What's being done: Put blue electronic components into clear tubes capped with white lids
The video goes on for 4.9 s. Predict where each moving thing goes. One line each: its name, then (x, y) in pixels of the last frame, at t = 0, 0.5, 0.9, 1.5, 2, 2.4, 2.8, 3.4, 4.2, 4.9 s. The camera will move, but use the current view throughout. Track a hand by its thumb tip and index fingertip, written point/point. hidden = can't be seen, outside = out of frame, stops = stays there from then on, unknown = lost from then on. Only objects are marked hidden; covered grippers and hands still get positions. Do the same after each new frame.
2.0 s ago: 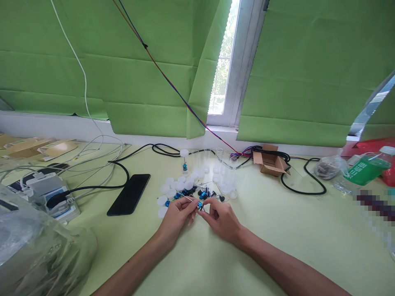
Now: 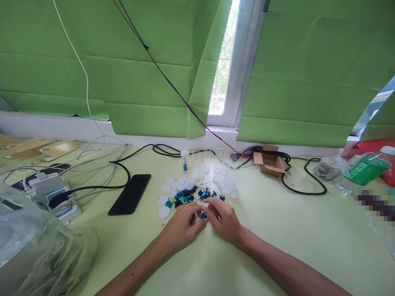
left hand: (206, 218)/(208, 223) (201, 205)/(198, 220) (198, 196)/(198, 192) (196, 155)/(197, 149) (196, 157)/(197, 159) (196, 149)/(195, 154) (198, 167)/(189, 174) (195, 199)/(196, 195) (201, 201)/(199, 185) (205, 207)/(205, 191)
right hand: (206, 209)/(202, 204) (211, 203)/(208, 203) (212, 202)/(209, 206) (211, 203)/(210, 209) (210, 204)/(208, 209) (210, 204)/(208, 212) (209, 204)/(207, 209) (211, 202)/(208, 207) (212, 202)/(209, 201) (212, 202)/(210, 203)

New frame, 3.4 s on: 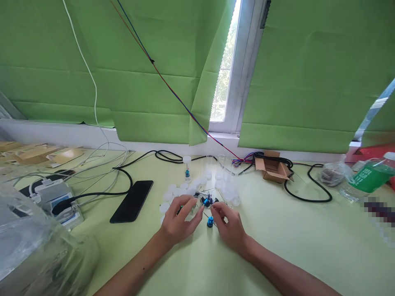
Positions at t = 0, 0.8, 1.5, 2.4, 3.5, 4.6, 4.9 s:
blue electronic component with metal leads: (210, 222) (211, 221) (212, 219) (214, 203) (217, 199) (211, 203) (210, 205)
clear plastic tube: hidden (197, 207) (198, 214) (198, 213) (200, 214) stops
left hand: (198, 206)/(199, 202) (204, 208)/(201, 192) (208, 215)/(208, 198) (207, 212)/(206, 196) (209, 216)/(208, 199) stops
right hand: (214, 210)/(212, 214) (215, 209)/(212, 209) (215, 209)/(213, 211) (218, 191)/(221, 202) (231, 178)/(232, 190) (222, 188)/(225, 196) (222, 190)/(224, 196)

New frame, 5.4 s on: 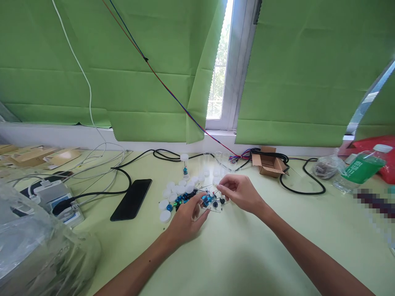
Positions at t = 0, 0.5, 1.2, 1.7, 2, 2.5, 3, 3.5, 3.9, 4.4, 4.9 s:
blue electronic component with metal leads: (206, 201) (205, 202) (204, 204) (203, 207) (201, 208) (201, 209) (201, 210) (199, 209) (199, 213) (198, 216) (199, 219)
left hand: (207, 211)/(206, 196) (207, 212)/(206, 196) (207, 212)/(207, 197) (207, 212)/(207, 197) (207, 212)/(207, 196) (207, 211)/(207, 197) (207, 212)/(208, 197) (207, 212)/(207, 197) (207, 212)/(207, 197) (208, 215)/(208, 199) (210, 221)/(214, 206)
right hand: (217, 186)/(220, 192) (215, 190)/(218, 196) (215, 190)/(217, 196) (215, 192)/(216, 197) (213, 192)/(214, 197) (219, 184)/(225, 193) (217, 187)/(225, 195) (217, 189)/(225, 197) (214, 194)/(222, 201) (214, 199)/(221, 204) (218, 211)/(217, 217)

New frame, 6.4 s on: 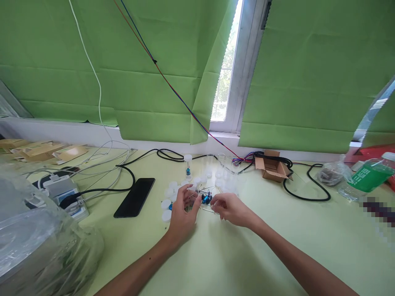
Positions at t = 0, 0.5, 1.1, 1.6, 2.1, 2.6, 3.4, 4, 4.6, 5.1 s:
clear plastic tube: (191, 201) (195, 200) (196, 201) (197, 201) (197, 202) (197, 203) (200, 207) (203, 209) stops
thin metal pin: (209, 211) (209, 211) (209, 211) hidden hidden hidden (214, 199) (215, 203) (212, 202) hidden
left hand: (200, 196)/(194, 186) (202, 200)/(197, 188) (203, 201)/(198, 189) (203, 201)/(199, 189) (203, 201)/(199, 189) (203, 202)/(199, 189) (206, 208)/(205, 193) (209, 213)/(210, 198) (210, 215)/(213, 201) (209, 212)/(211, 198)
right hand: (213, 207)/(212, 211) (214, 207)/(211, 210) (213, 209)/(212, 210) (213, 208)/(213, 211) (218, 209)/(214, 213) (214, 203)/(214, 209) (219, 194)/(223, 198) (222, 206)/(221, 203) (217, 200)/(217, 199) (213, 196)/(211, 195)

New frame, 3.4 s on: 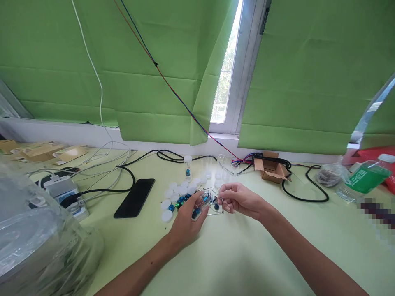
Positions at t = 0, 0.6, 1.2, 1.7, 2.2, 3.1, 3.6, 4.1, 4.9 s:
blue electronic component with metal leads: (196, 213) (198, 215) (199, 218) (198, 217) (195, 214) (204, 213) stops
round white lid: (167, 215) (167, 215) (167, 215) (167, 215) (167, 215) (167, 215) hidden hidden (184, 211)
left hand: (206, 208)/(204, 194) (208, 213)/(210, 199) (210, 216)/(212, 202) (208, 213)/(210, 199) (206, 207)/(204, 194) (197, 202)/(200, 190) (178, 199)/(168, 205) unknown
right hand: (218, 195)/(222, 198) (221, 207)/(221, 203) (216, 201)/(217, 200) (212, 196)/(211, 195) (214, 191)/(212, 190) (205, 206)/(205, 198) (201, 220)/(200, 211) stops

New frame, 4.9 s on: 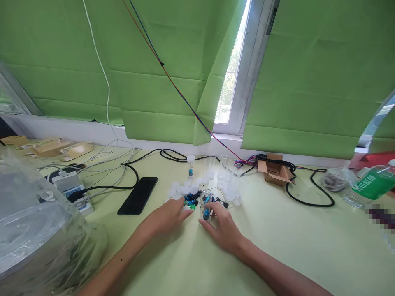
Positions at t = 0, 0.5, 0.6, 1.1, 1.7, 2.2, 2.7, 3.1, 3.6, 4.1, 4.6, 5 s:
blue electronic component with metal leads: (207, 213) (208, 213) (211, 212) (218, 207) (215, 210) (212, 214) (212, 214) (211, 214) (209, 218) (209, 216) stops
clear plastic tube: (207, 210) (207, 211) (211, 210) (218, 209) (213, 209) (209, 210) (208, 210) (208, 210) (206, 214) (206, 214) stops
round white lid: (186, 210) (198, 208) (200, 214) (199, 202) (195, 193) (194, 192) (192, 194) (191, 194) (186, 199) stops
left hand: (189, 208)/(182, 215) (203, 199)/(196, 210) (207, 205)/(200, 218) (204, 193)/(201, 204) (198, 189)/(197, 188) (192, 186)/(198, 187) (199, 192)/(200, 191) (198, 193)/(199, 189) (194, 195)/(195, 199) (196, 194)/(195, 200) (196, 194)/(195, 203) (195, 194)/(195, 204)
right hand: (203, 220)/(203, 210) (205, 219)/(205, 210) (207, 215)/(208, 208) (213, 208)/(215, 205) (208, 213)/(209, 207) (206, 217)/(205, 208) (204, 219)/(205, 210) stops

